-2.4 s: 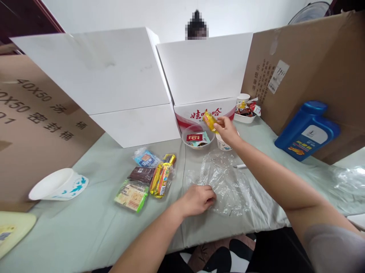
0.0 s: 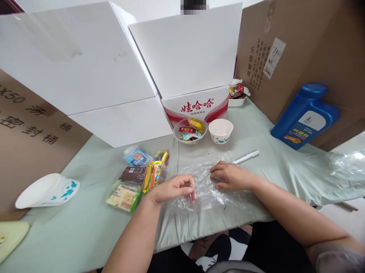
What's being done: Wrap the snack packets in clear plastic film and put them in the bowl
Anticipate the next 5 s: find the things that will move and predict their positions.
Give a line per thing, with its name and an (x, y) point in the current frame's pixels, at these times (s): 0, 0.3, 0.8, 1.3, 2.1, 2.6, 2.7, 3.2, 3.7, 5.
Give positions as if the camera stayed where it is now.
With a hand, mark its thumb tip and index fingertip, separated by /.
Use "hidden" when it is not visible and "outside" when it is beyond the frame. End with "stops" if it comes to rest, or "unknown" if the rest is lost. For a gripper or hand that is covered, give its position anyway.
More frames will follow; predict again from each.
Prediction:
clear plastic film sheet: (210, 188) (213, 173) (208, 174) (206, 172) (209, 169) stops
left hand: (196, 189)/(193, 191) (195, 177)/(189, 178) (191, 172)/(186, 174) (188, 168)/(183, 170) (183, 170)/(183, 169) (183, 170)/(183, 170) (184, 170)/(184, 170) (187, 169)/(187, 166) (195, 176)/(195, 169) (180, 169)/(180, 165)
right hand: (216, 184)/(210, 178) (235, 152)/(234, 151) (231, 167)/(228, 162) (228, 159)/(223, 151) (230, 151)/(227, 149) (232, 170)/(227, 160) (234, 168)/(230, 160) (212, 178)/(209, 161) (217, 177)/(215, 157) (231, 160)/(232, 159)

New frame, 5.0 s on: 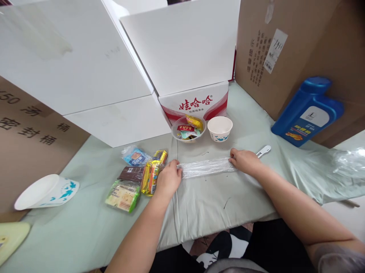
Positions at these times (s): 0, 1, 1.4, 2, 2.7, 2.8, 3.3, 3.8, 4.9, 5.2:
clear plastic film sheet: (206, 168) (221, 178) (218, 177) (213, 178) (209, 177) (208, 176) (208, 175) (210, 171) hidden hidden
left hand: (179, 169)/(179, 164) (209, 197)/(221, 188) (213, 204)/(227, 195) (207, 187)/(212, 176) (202, 175)/(204, 173) (204, 176)/(202, 167) (201, 176)/(203, 173) (202, 177)/(207, 169) (204, 181)/(203, 170) (203, 180)/(202, 166)
right hand: (231, 159)/(232, 157) (246, 192)/(231, 192) (222, 151)/(217, 148) (215, 173)/(208, 168) (214, 174)/(212, 175) (215, 173)/(211, 170) (212, 175)/(206, 173) (215, 168)/(211, 163) (192, 131)/(197, 129) (163, 187)/(140, 166)

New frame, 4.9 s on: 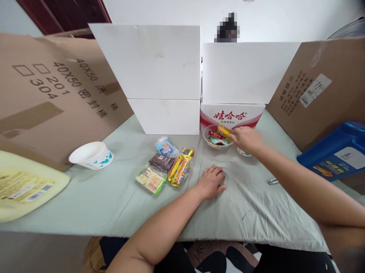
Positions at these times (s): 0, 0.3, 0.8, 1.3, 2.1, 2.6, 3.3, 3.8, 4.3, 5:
bunch of yellow snack bars: (179, 170) (179, 170) (219, 161) (228, 174) (224, 176) (229, 177) (228, 174) (238, 174) (232, 171) (232, 179)
clear plastic film sheet: (181, 171) (181, 171) (222, 165) (230, 172) (226, 174) (231, 175) (239, 174) (241, 169) (236, 166) (228, 174)
left hand: (225, 187)/(226, 177) (224, 186)/(225, 173) (227, 188)/(230, 185) (224, 181)/(227, 170) (222, 183)/(222, 168) (225, 179)/(225, 172) (218, 171)/(216, 162) (208, 163)/(205, 163) (221, 174)/(223, 169) (212, 159)/(207, 162)
right hand: (227, 138)/(229, 138) (189, 181)/(175, 156) (228, 169)/(220, 159) (241, 172)/(240, 171) (242, 177)/(231, 171) (240, 183)/(240, 163) (254, 164)/(249, 163) (264, 158)/(261, 158) (239, 178)/(236, 167) (238, 183)/(235, 187)

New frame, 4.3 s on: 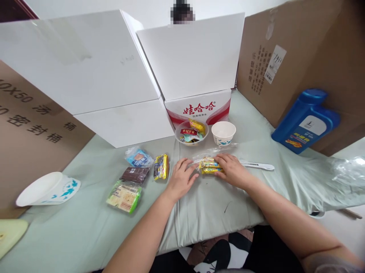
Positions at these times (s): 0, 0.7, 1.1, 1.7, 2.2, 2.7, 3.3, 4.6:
bunch of yellow snack bars: (210, 166) (208, 175) (211, 184) (214, 182) (200, 157) (198, 134) (190, 136) (190, 136)
clear plastic film sheet: (212, 161) (204, 171) (207, 176) (212, 176) (213, 179) (206, 181) (207, 182) (207, 176)
left hand: (197, 173)/(198, 167) (184, 160)/(182, 164) (179, 160)/(176, 160) (214, 198)/(213, 173) (195, 168)/(198, 153) (191, 138)/(200, 129) (184, 216)/(188, 219) (182, 173)/(178, 169)
right hand: (216, 172)/(213, 162) (213, 179)/(211, 183) (231, 218)/(222, 210) (228, 183)/(226, 177) (234, 190)/(230, 172) (233, 190)/(230, 173) (241, 192)/(238, 185) (238, 169)/(236, 170)

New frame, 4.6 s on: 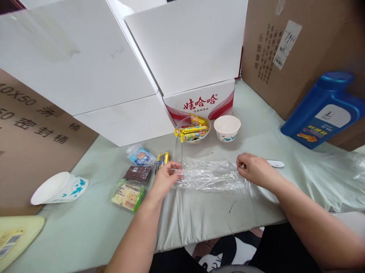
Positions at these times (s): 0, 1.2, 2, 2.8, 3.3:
left hand: (183, 172)/(180, 167) (182, 181)/(181, 177) (184, 161)/(178, 165) (183, 161)/(180, 163) (188, 163)/(183, 163)
right hand: (242, 167)/(241, 168) (245, 165)/(241, 164) (242, 156)/(241, 159) (242, 157)/(243, 159) (243, 157)/(244, 159)

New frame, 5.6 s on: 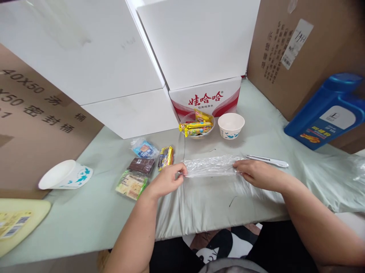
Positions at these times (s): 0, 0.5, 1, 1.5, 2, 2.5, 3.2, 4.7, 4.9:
clear plastic film sheet: (210, 167) (212, 172) (210, 171) (211, 167) (206, 177) (204, 178) (205, 179) (214, 178) (218, 175)
left hand: (182, 177)/(186, 177) (184, 171)/(185, 169) (193, 172)/(196, 169) (208, 182)/(207, 168) (209, 189)/(211, 185) (194, 170)/(191, 158) (191, 167)/(191, 161) (205, 182)/(215, 180) (209, 185)/(217, 182)

